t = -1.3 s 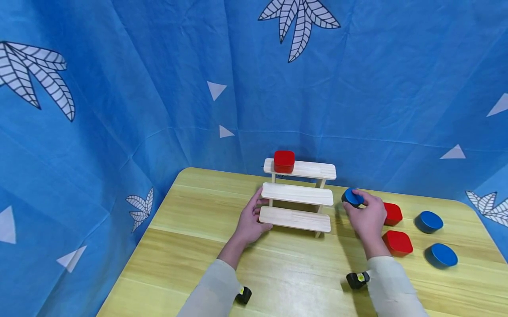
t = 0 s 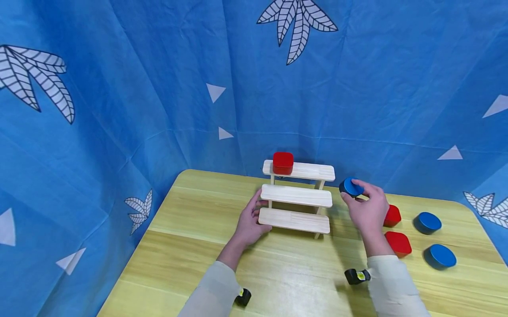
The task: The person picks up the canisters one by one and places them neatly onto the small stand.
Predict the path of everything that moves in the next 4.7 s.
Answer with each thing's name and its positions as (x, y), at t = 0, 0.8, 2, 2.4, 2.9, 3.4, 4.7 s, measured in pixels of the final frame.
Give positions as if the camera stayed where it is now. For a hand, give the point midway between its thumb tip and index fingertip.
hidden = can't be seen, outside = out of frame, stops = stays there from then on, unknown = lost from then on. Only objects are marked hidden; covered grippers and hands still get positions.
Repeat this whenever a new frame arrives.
round blue canister: (351, 188) (349, 182) (345, 176) (340, 175) (334, 173) (329, 171) (320, 167)
right hand: (349, 185) (347, 179) (343, 174) (338, 172) (331, 171) (326, 170) (316, 166)

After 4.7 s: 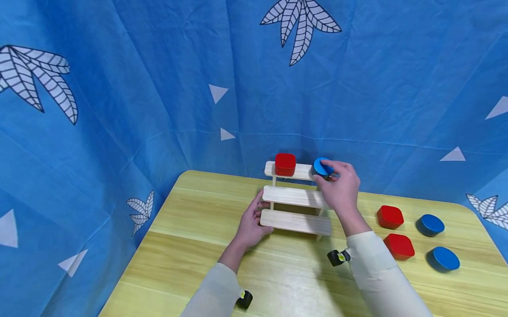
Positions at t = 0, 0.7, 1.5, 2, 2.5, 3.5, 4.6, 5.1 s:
right hand: (319, 168) (317, 166) (318, 166) (321, 167) (323, 169) (329, 177) (336, 183) (340, 185)

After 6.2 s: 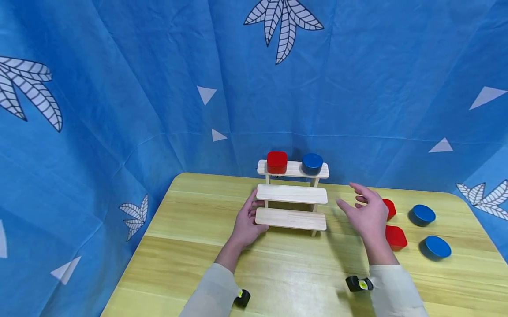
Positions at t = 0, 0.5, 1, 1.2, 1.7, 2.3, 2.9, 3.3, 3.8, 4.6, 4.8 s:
right hand: (345, 190) (350, 195) (355, 198) (358, 199) (368, 203) (378, 209) (385, 213) (386, 216) (387, 222) (388, 231) (388, 232)

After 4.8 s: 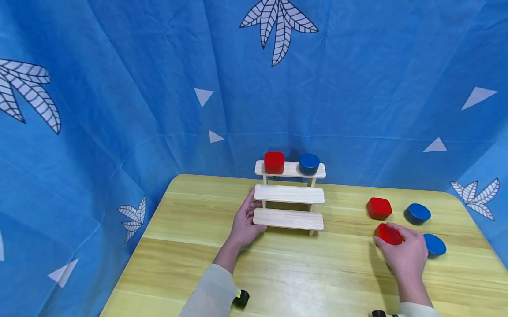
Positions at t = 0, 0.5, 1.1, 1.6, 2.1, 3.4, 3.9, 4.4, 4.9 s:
square red canister: (388, 235) (388, 235) (387, 235) (384, 233) (381, 231) (363, 221) (355, 215) (345, 210) (340, 207)
right hand: (384, 231) (384, 232) (384, 232) (381, 229) (378, 227) (360, 219) (352, 213) (343, 208) (337, 205)

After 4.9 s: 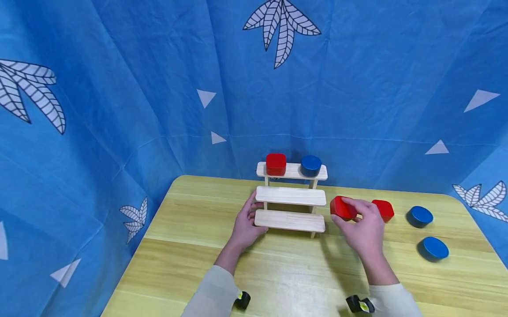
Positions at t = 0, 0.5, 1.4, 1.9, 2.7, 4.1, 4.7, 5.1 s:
square red canister: (343, 209) (338, 208) (321, 201) (309, 199) (297, 198) (283, 194) (279, 190) (276, 189)
right hand: (339, 207) (334, 205) (317, 199) (305, 197) (293, 196) (278, 192) (274, 189) (272, 189)

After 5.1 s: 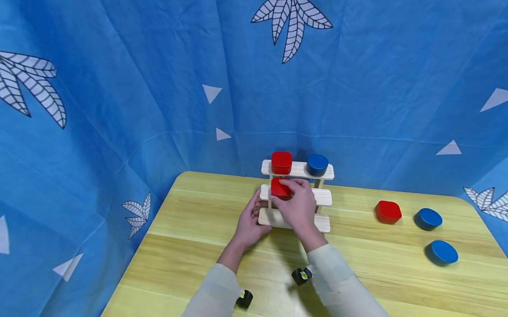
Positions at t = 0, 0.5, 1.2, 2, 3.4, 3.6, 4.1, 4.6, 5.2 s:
right hand: (277, 187) (275, 187) (279, 188) (296, 191) (327, 194) (331, 196) (357, 201) (381, 208) (387, 208)

